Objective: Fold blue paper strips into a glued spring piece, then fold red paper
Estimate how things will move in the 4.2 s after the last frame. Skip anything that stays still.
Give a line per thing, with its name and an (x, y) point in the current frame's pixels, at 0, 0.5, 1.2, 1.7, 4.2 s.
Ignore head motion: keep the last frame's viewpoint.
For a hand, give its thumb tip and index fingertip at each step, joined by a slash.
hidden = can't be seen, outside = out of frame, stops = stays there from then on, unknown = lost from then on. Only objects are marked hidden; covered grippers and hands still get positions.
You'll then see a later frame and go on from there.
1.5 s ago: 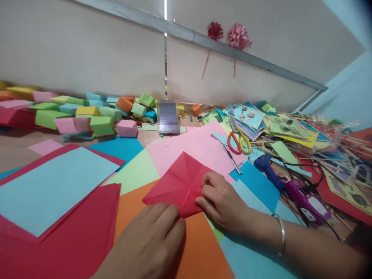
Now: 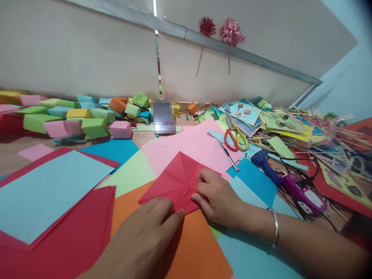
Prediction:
left hand: (164, 226)/(173, 235) (164, 230)/(189, 216) (187, 223)/(192, 222) (179, 225)/(186, 222) unknown
right hand: (191, 194)/(198, 201) (190, 195)/(199, 202) (207, 203)/(215, 192) (206, 202)/(216, 194) (205, 176)/(193, 169)

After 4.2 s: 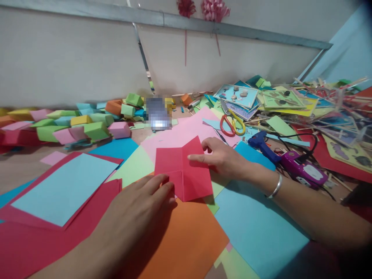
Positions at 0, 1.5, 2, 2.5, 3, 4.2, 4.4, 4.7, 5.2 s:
red origami paper: (183, 170) (181, 169) (181, 167) (181, 166) (183, 168) (185, 168) (185, 168) (180, 164) (181, 157)
right hand: (201, 162)/(188, 157) (193, 178)/(202, 177) (192, 178)/(202, 177) (193, 177)/(202, 176) (200, 178)/(209, 167) (208, 173)/(215, 165) (208, 173)/(215, 165) (209, 154)/(207, 154) (201, 155)/(196, 156)

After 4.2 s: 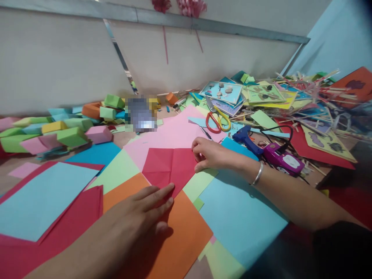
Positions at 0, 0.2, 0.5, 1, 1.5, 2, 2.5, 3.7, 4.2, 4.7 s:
red origami paper: (170, 168) (169, 168) (164, 164) (165, 158) (160, 159) (172, 163) (172, 163) (171, 163) (169, 163) (168, 162)
left hand: (167, 217)/(177, 215) (168, 208)/(175, 213) (169, 198)/(173, 198) (163, 189)/(168, 181) (164, 192)/(163, 193) (176, 207)/(174, 193) (181, 207)/(178, 193) (175, 206)/(176, 189) (174, 206)/(176, 192) (174, 205)/(179, 184)
right hand: (195, 171)/(201, 163) (195, 171)/(201, 163) (195, 152)/(193, 153) (185, 154)/(181, 156) (184, 164)/(183, 166) (185, 178)/(188, 180) (179, 164)/(191, 165) (178, 165)/(189, 165) (177, 166)/(187, 164) (177, 168)/(186, 164)

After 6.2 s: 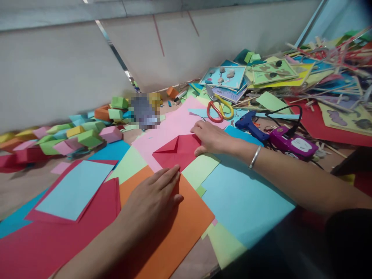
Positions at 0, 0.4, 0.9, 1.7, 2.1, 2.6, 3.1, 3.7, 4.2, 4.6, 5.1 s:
red origami paper: (179, 152) (178, 153) (169, 155) (166, 156) (173, 158) (170, 158) (171, 157) stops
left hand: (175, 190)/(181, 174) (175, 186)/(178, 181) (168, 183)/(173, 173) (172, 192)/(171, 180) (174, 193)/(174, 183) (170, 192)/(175, 190) (172, 192)/(177, 187) (175, 190)/(178, 186) (175, 192)/(178, 188) (175, 189)/(175, 194) (176, 187)/(181, 182)
right hand: (194, 155)/(192, 137) (201, 139)/(187, 130) (187, 144)/(188, 149) (179, 168)/(182, 168) (182, 162)/(192, 161) (182, 157)/(189, 156) stops

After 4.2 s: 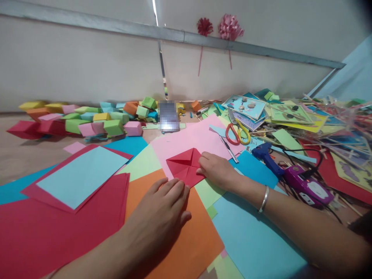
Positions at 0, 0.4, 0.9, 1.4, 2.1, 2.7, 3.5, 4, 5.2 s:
red origami paper: (186, 167) (185, 166) (185, 164) (187, 164) (190, 164) (189, 165) (185, 167) (185, 168) (182, 173)
left hand: (185, 205)/(186, 201) (186, 202)/(185, 207) (187, 200)/(192, 196) (187, 199)/(194, 186) (190, 198)/(193, 188) (179, 199)/(191, 192) (176, 181)/(175, 186) (170, 174)/(169, 184) (171, 172)/(169, 181)
right hand: (196, 170)/(200, 168) (196, 170)/(200, 167) (196, 170)/(200, 168) (196, 179)/(204, 168) (207, 170)/(206, 172) (209, 168)/(207, 173) (198, 174)/(197, 178) (195, 172)/(192, 176) (192, 171)/(191, 167)

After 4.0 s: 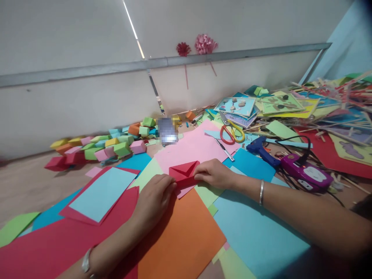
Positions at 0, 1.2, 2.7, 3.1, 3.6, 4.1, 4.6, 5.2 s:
red origami paper: (184, 174) (183, 179) (160, 159) (161, 159) (162, 159) (163, 160) (164, 163) (142, 174)
left hand: (171, 181)/(173, 191) (173, 179)/(173, 188) (155, 164)/(144, 153) (155, 160)/(152, 155) (160, 163)/(160, 165) (158, 163)/(159, 164) (151, 162)/(152, 159) (156, 167)/(160, 163)
right hand: (194, 176)/(193, 180) (192, 175)/(191, 173) (167, 158)/(172, 157) (166, 161)/(167, 157) (169, 158)/(171, 157) (175, 156)/(171, 154) (177, 159)/(170, 156) (176, 171)/(163, 175)

